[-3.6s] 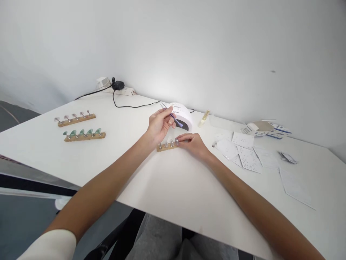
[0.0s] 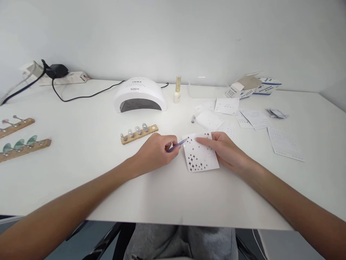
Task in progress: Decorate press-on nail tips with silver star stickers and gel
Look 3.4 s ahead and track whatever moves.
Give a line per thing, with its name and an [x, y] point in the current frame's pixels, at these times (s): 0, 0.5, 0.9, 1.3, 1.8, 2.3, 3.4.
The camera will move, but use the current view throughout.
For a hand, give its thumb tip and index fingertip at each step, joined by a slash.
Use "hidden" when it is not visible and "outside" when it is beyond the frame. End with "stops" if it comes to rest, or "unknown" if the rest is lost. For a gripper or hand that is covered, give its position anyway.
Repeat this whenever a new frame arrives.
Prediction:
purple tweezers: [175, 146] [176, 147] [176, 146] [177, 144] [173, 135] [168, 135] [174, 130]
left hand: [179, 147]/[171, 153] [178, 147]/[171, 153] [179, 147]/[172, 152] [180, 146]/[175, 151] [176, 135]/[183, 131] [167, 134]/[181, 133] [172, 132]/[179, 129]

